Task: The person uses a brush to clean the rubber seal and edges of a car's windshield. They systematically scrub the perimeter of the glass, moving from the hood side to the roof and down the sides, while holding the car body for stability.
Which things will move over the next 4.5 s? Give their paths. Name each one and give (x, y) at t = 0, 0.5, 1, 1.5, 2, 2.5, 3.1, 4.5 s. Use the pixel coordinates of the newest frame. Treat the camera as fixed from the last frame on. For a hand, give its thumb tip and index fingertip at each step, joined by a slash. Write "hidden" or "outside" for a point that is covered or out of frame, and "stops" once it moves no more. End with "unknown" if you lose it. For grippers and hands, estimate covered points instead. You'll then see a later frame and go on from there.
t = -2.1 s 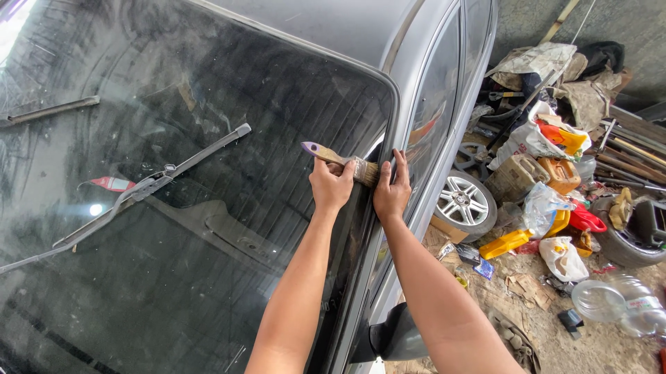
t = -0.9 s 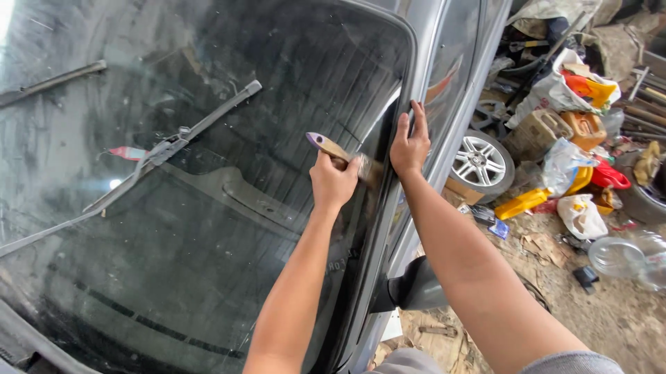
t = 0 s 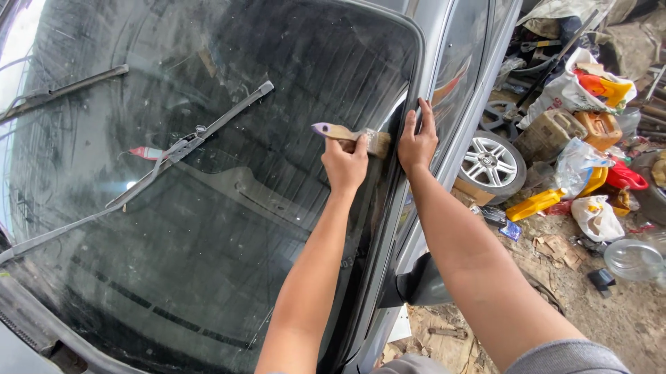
wooden paintbrush with purple tip: (352, 137) (353, 181) (356, 167) (359, 150) (341, 155) (347, 185) (351, 200) (350, 203)
left hand: (365, 138)/(349, 139) (366, 186)/(351, 181) (371, 173)/(356, 170) (372, 150)/(357, 146) (354, 155)/(337, 155) (358, 189)/(343, 184) (363, 207)/(351, 198) (360, 210)/(345, 203)

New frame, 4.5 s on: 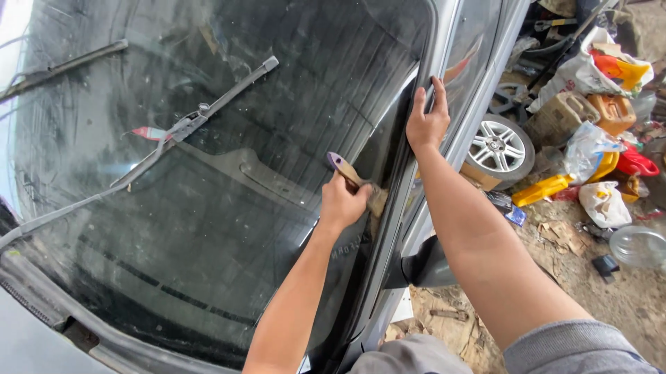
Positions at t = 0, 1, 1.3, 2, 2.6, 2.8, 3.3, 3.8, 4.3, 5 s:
wooden paintbrush with purple tip: (356, 181) (371, 120) (361, 159) (370, 137) (346, 134) (346, 137) (351, 134) stops
left hand: (367, 188)/(352, 181) (382, 120)/(369, 121) (373, 169)/(358, 159) (387, 150)/(374, 143) (363, 134)/(348, 135) (364, 135)/(350, 138) (365, 131)/(350, 138) (363, 131)/(347, 135) stops

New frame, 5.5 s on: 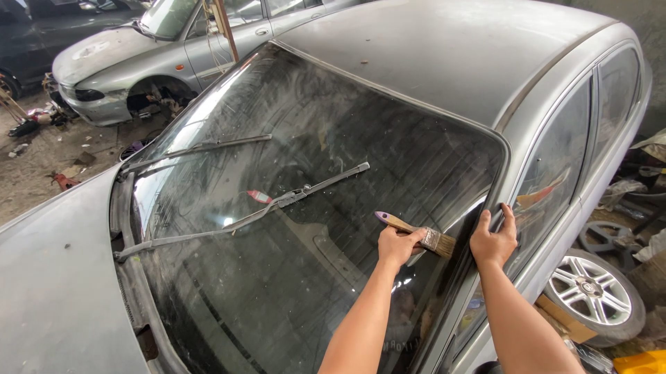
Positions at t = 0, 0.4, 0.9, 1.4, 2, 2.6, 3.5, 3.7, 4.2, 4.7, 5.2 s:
wooden paintbrush with purple tip: (415, 233) (416, 231) (415, 231) (412, 226) (490, 197) (499, 151) (492, 216) (529, 180) (501, 201) (503, 191) (510, 164)
left hand: (424, 230)/(411, 232) (426, 229)/(413, 231) (424, 229)/(411, 231) (426, 226)/(414, 234) (422, 239)/(425, 238) (423, 226)/(414, 212) stops
right hand: (487, 213)/(503, 205) (484, 212)/(502, 207) (483, 215)/(501, 211) (414, 254)/(418, 227) (473, 201)/(480, 201) (492, 157)/(491, 149) (495, 219)/(484, 215) (522, 178)/(526, 179) (486, 203)/(493, 199) (493, 198)/(498, 194) (503, 163)/(507, 161)

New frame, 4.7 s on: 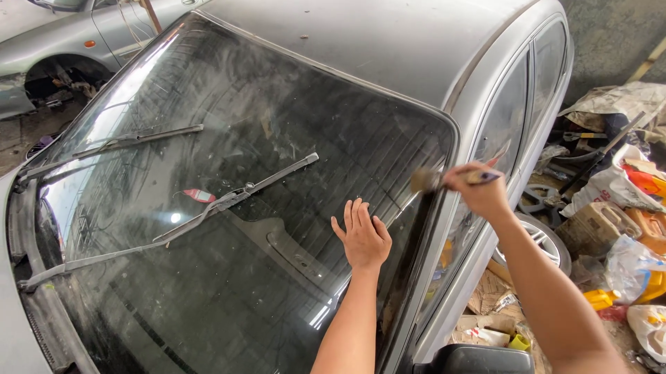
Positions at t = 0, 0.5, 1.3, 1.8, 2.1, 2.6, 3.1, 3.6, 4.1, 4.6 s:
wooden paintbrush with purple tip: (454, 180) (458, 150) (428, 175) (468, 149) (423, 182) (466, 152) (443, 199) (428, 191) (409, 194) (405, 191)
left hand: (373, 219)/(367, 206) (377, 218)/(368, 205) (389, 219)/(368, 203) (391, 217)/(368, 202) (392, 218)/(368, 202) (392, 217)/(368, 201) (386, 219)/(367, 202) (382, 221)/(368, 202) (382, 223)/(367, 202) (386, 226)/(367, 199)
right hand: (444, 187)/(449, 182) (452, 149)/(456, 147) (417, 179)/(422, 173) (457, 152)/(461, 149) (416, 186)/(419, 181) (454, 154)/(460, 149) (430, 201)/(439, 196) (421, 190)/(426, 188) (396, 197)/(405, 192) (393, 190)/(400, 186)

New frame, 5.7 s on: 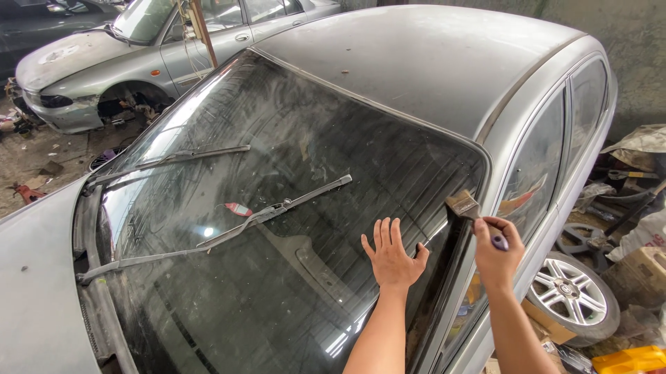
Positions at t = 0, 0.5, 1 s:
wooden paintbrush with purple tip: (479, 221) (461, 215) (441, 226)
right hand: (478, 221)/(482, 220) (463, 216)/(462, 218) (445, 219)/(446, 224)

